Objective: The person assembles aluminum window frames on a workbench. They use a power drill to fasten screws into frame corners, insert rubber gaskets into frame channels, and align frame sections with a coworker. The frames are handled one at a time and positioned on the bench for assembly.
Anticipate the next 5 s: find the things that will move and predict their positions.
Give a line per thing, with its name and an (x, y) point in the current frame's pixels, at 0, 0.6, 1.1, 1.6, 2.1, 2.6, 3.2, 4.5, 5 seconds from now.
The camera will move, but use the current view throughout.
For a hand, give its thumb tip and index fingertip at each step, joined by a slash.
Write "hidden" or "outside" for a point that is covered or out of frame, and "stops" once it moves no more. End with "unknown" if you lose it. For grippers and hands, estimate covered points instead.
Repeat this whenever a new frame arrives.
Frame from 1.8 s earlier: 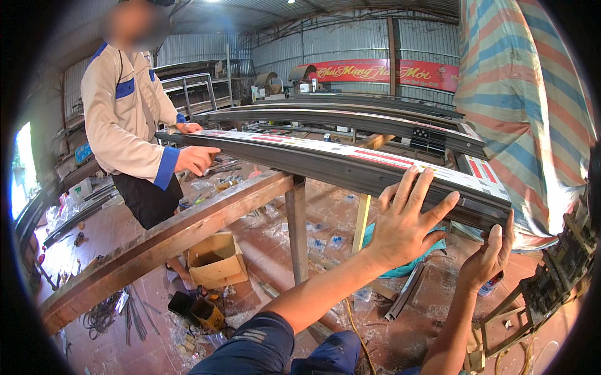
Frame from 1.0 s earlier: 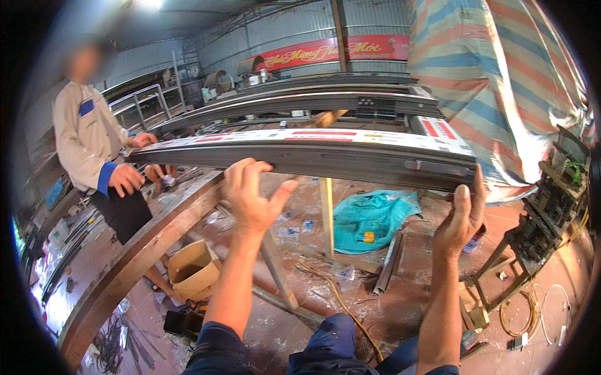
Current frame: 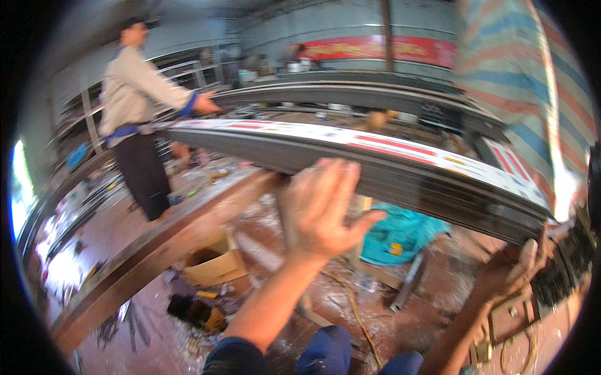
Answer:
dark aluminum window frame with white and red protective tape: (352, 92) (352, 92) (352, 92) (300, 70) (290, 55) (270, 52) (292, 82) (280, 101) (287, 114)
left hand: (383, 214)/(351, 167) (350, 246)/(326, 204) (343, 271)/(331, 222) outside outside (381, 106)/(424, 122) (375, 190)/(402, 203) (346, 192)/(368, 205) (357, 264)/(387, 267)
right hand: (534, 248)/(542, 229) (511, 288)/(525, 270) (553, 144)/(558, 120) (487, 148)/(469, 123) (496, 105)/(482, 94) (559, 150)/(480, 111) (527, 197)/(528, 189) (545, 206)/(505, 232) (539, 212)/(499, 238)

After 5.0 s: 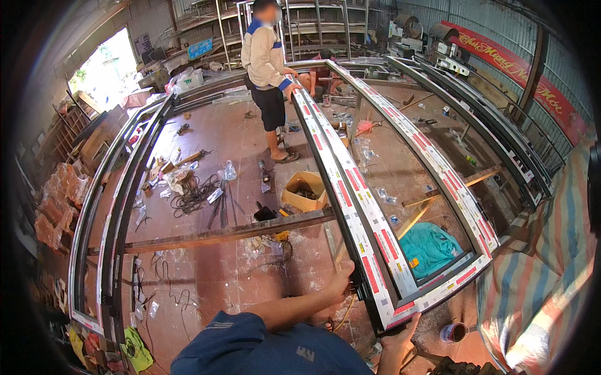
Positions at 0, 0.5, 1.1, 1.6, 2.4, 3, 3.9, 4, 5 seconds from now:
dark aluminum window frame with white and red protective tape: (376, 180) (372, 171) (368, 170) (365, 180) (372, 172) (389, 177) (396, 179) (395, 179) (386, 191)
left hand: (352, 263)/(361, 271) (363, 277)/(378, 291) (364, 267)/(366, 275) (374, 309)/(380, 315) (376, 310)/(378, 311) (378, 310)/(381, 311) (423, 297)/(411, 315) (422, 298)/(408, 316) (394, 288)/(391, 297)
right hand: (421, 314)/(407, 303) (422, 312)/(408, 301) (426, 311)/(417, 301) (425, 306)/(411, 303) (464, 274)/(455, 276) (470, 272)/(464, 271) (483, 244)/(486, 250) (465, 247)/(468, 246) (394, 290)/(419, 252)

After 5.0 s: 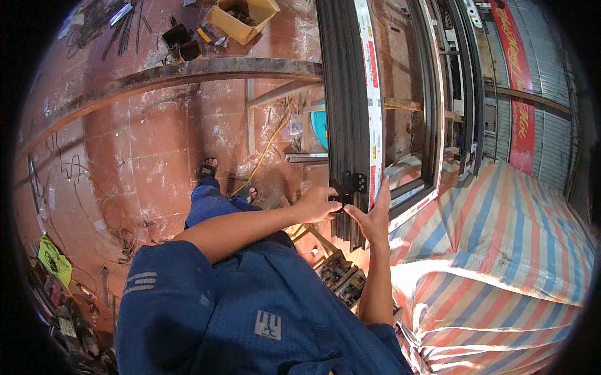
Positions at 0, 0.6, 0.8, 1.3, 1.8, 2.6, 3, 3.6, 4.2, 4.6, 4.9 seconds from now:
dark aluminum window frame with white and red protective tape: (399, 94) (401, 100) (407, 99) (426, 106) (448, 67) (468, 43) (435, 240) (314, 145) (251, 99) (237, 40) (233, 35)
left hand: (346, 206)/(336, 210) (340, 204)/(336, 203) (340, 203)/(334, 204) (346, 195)/(347, 198) (346, 197)/(348, 200) (332, 157)/(341, 126) unknown
right hand: (347, 208)/(388, 178) (350, 209)/(387, 178) (352, 208)/(389, 178) (354, 207)/(391, 182) (349, 216)/(382, 194) (368, 233)/(335, 193) (311, 278)/(301, 264) (341, 211)/(365, 185) (336, 195)/(357, 168) (323, 189)/(347, 158) (325, 184)/(344, 160)

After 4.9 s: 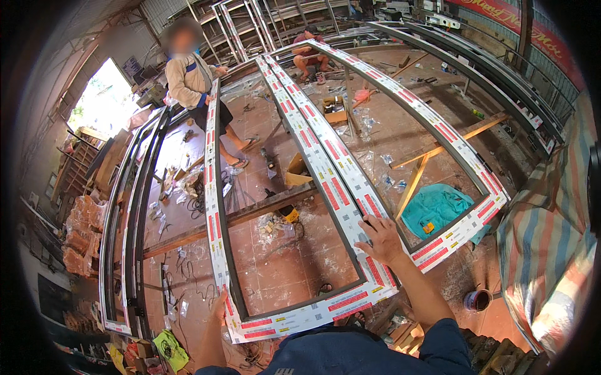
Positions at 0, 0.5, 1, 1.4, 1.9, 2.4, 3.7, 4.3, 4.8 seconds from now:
dark aluminum window frame with white and red protective tape: (263, 183) (263, 179) (262, 178) (264, 178) (265, 178) (263, 179) (270, 187) (277, 199) (286, 198)
left hand: (224, 288)/(236, 293) (220, 287)/(229, 295) (222, 287)/(228, 296) (224, 286)/(231, 296) (226, 286)/(231, 293) (231, 289)/(227, 291) (313, 304)/(301, 303) (309, 304)/(296, 302) (307, 303)/(291, 305)
right hand: (358, 247)/(362, 223) (359, 236)/(363, 222) (359, 235)/(362, 221) (361, 234)/(362, 222) (361, 235)/(364, 216) (363, 233)/(366, 216) (362, 231)/(364, 215) (467, 275)/(460, 268) (416, 270)/(406, 264)

